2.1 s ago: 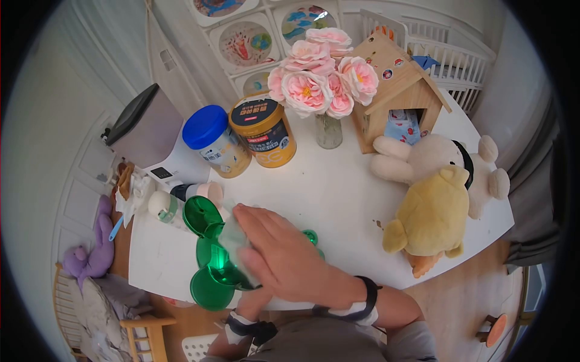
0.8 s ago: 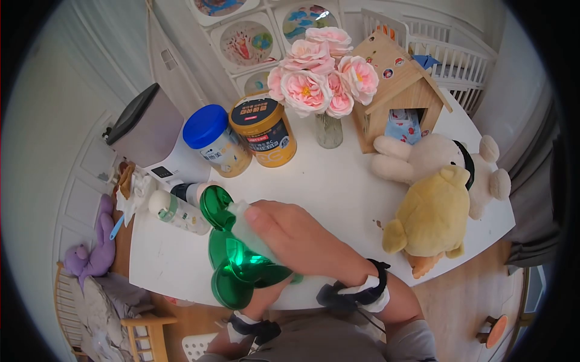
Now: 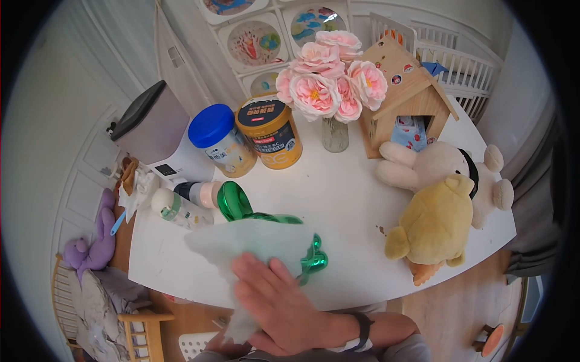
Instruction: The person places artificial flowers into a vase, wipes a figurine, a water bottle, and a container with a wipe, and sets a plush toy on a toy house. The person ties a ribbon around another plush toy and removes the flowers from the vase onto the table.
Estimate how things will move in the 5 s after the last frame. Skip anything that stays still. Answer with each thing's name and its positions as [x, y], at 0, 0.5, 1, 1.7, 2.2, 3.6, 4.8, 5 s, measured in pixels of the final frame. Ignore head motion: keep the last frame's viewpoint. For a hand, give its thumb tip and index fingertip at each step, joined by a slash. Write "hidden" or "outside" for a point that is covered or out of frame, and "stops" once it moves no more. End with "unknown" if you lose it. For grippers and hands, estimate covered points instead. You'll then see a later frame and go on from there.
shiny green bear figurine: [260, 243] [267, 242] [268, 244] [280, 247] [281, 246] [260, 241] [256, 246] [248, 249]
white wipe: [252, 256] [257, 245] [258, 242] [258, 250] [253, 248] [257, 260] [273, 242] [246, 248]
left hand: [291, 267]/[288, 248] [283, 271]/[283, 250] [289, 289]/[284, 263] [306, 274]/[299, 249] [307, 279]/[303, 252] [308, 265]/[298, 238] [300, 267]/[294, 246] [292, 273]/[286, 253]
right hand: [245, 328]/[233, 278] [243, 298]/[234, 281] [261, 315]/[245, 262] [223, 210]/[231, 206] [220, 210]/[237, 189] [254, 251]/[250, 203] [260, 290]/[261, 252] [247, 253]/[246, 208]

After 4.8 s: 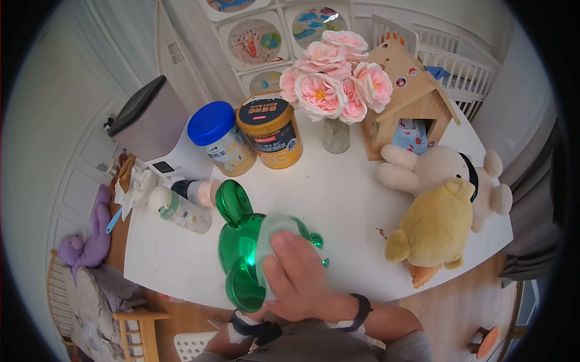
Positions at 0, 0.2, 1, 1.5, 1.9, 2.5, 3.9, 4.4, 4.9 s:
shiny green bear figurine: [256, 247] [248, 249] [252, 247] [265, 246] [278, 248] [292, 264] [294, 260] [290, 258] [287, 265]
white wipe: [276, 244] [251, 251] [287, 259] [293, 283] [311, 281] [341, 251] [284, 290] [298, 262] [266, 246]
left hand: [300, 269]/[294, 248] [291, 275]/[286, 254] [298, 278]/[292, 255] [310, 288]/[296, 254] [298, 286]/[267, 248] [316, 299]/[311, 283] [306, 284]/[301, 271] [312, 287]/[309, 274] [314, 290]/[313, 278]
right hand: [263, 293]/[265, 254] [251, 256]/[250, 209] [295, 239]/[284, 216] [264, 315]/[308, 272] [300, 280]/[324, 220] [344, 239]/[306, 228] [266, 343]/[268, 334] [313, 326]/[290, 295] [267, 256]/[243, 207]

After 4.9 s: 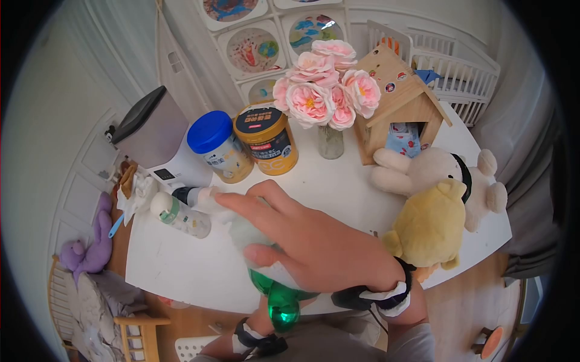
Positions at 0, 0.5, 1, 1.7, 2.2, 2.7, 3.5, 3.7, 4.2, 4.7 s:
shiny green bear figurine: [283, 267] [285, 263] [277, 260] [258, 262] [242, 269] [248, 271] [263, 256] [272, 251] [274, 244] [270, 244]
white wipe: [256, 243] [285, 219] [326, 255] [257, 277] [262, 273] [282, 270] [309, 280] [314, 292] [304, 288] [304, 272]
left hand: [310, 292]/[308, 280] [313, 295]/[312, 281] [315, 289]/[308, 277] [300, 283]/[295, 273] [291, 284]/[284, 274] [296, 286]/[289, 275] [302, 291]/[290, 267] [305, 287]/[296, 264] [294, 283]/[288, 261] [289, 273]/[281, 250]
right hand: [257, 251]/[235, 207] [263, 208]/[247, 219] [309, 241]/[292, 232] [243, 334]/[222, 266] [255, 308]/[260, 253] [260, 231]/[253, 233] [289, 305]/[320, 250] [289, 319]/[319, 279] [290, 322]/[301, 283] [287, 303]/[308, 253]

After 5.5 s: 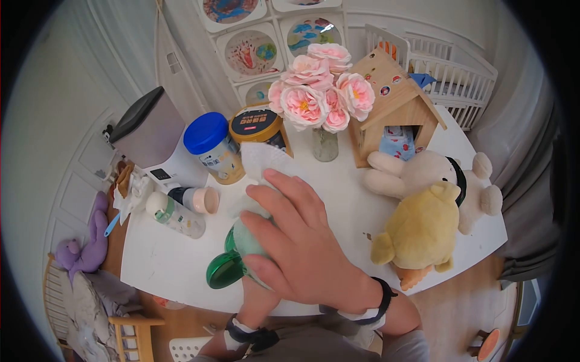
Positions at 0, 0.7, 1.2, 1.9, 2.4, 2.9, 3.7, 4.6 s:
white wipe: [258, 204] [273, 215] [275, 251] [221, 257] [306, 254] [255, 246] [297, 251] [299, 253]
left hand: [291, 268]/[276, 245] [297, 267]/[277, 242] [284, 268]/[270, 248] [272, 271]/[265, 256] [284, 271]/[276, 255] [282, 263]/[272, 246] [290, 265]/[278, 247] [286, 267]/[279, 247]
right hand: [253, 255]/[251, 217] [260, 200]/[264, 189] [264, 297]/[278, 250] [231, 292]/[209, 259] [268, 304]/[291, 260] [234, 310]/[241, 258] [296, 261]/[297, 215] [292, 265]/[296, 214]

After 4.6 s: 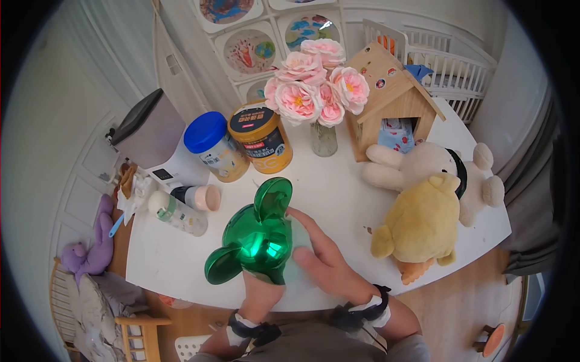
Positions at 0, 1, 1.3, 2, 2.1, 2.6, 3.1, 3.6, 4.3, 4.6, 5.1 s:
shiny green bear figurine: [258, 240] [262, 244] [268, 249] [261, 256] [257, 256] [264, 261] hidden hidden hidden hidden hidden
white wipe: [295, 246] [298, 256] [317, 257] [301, 260] [284, 264] [255, 245] [238, 258] [252, 246] [232, 301] [258, 271] [244, 235]
left hand: [285, 262]/[278, 242] [277, 267]/[273, 243] [276, 266]/[267, 240] [272, 280]/[278, 272] [259, 280]/[270, 277] [275, 296]/[280, 275] unknown
right hand: [288, 258]/[292, 208] [280, 284]/[294, 215] [290, 290]/[312, 228] [279, 277]/[286, 218] [265, 268]/[272, 216] [239, 212]/[239, 205] [210, 232]/[217, 217] [236, 311]/[219, 280] [225, 333]/[207, 283] [237, 269]/[232, 234] [262, 201]/[245, 183]

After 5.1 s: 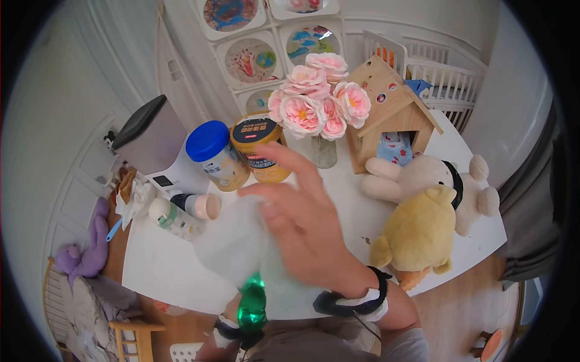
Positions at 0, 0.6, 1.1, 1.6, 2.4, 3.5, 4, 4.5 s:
white wipe: [254, 244] [297, 226] [326, 262] [263, 286] [310, 280] [274, 285] [262, 290] [253, 273]
right hand: [271, 212]/[255, 195] [317, 181]/[318, 174] [350, 226]/[346, 208] [254, 267]/[228, 225] [304, 244]/[278, 247] [261, 293]/[267, 250] [262, 305]/[263, 265] [255, 274]/[246, 248]

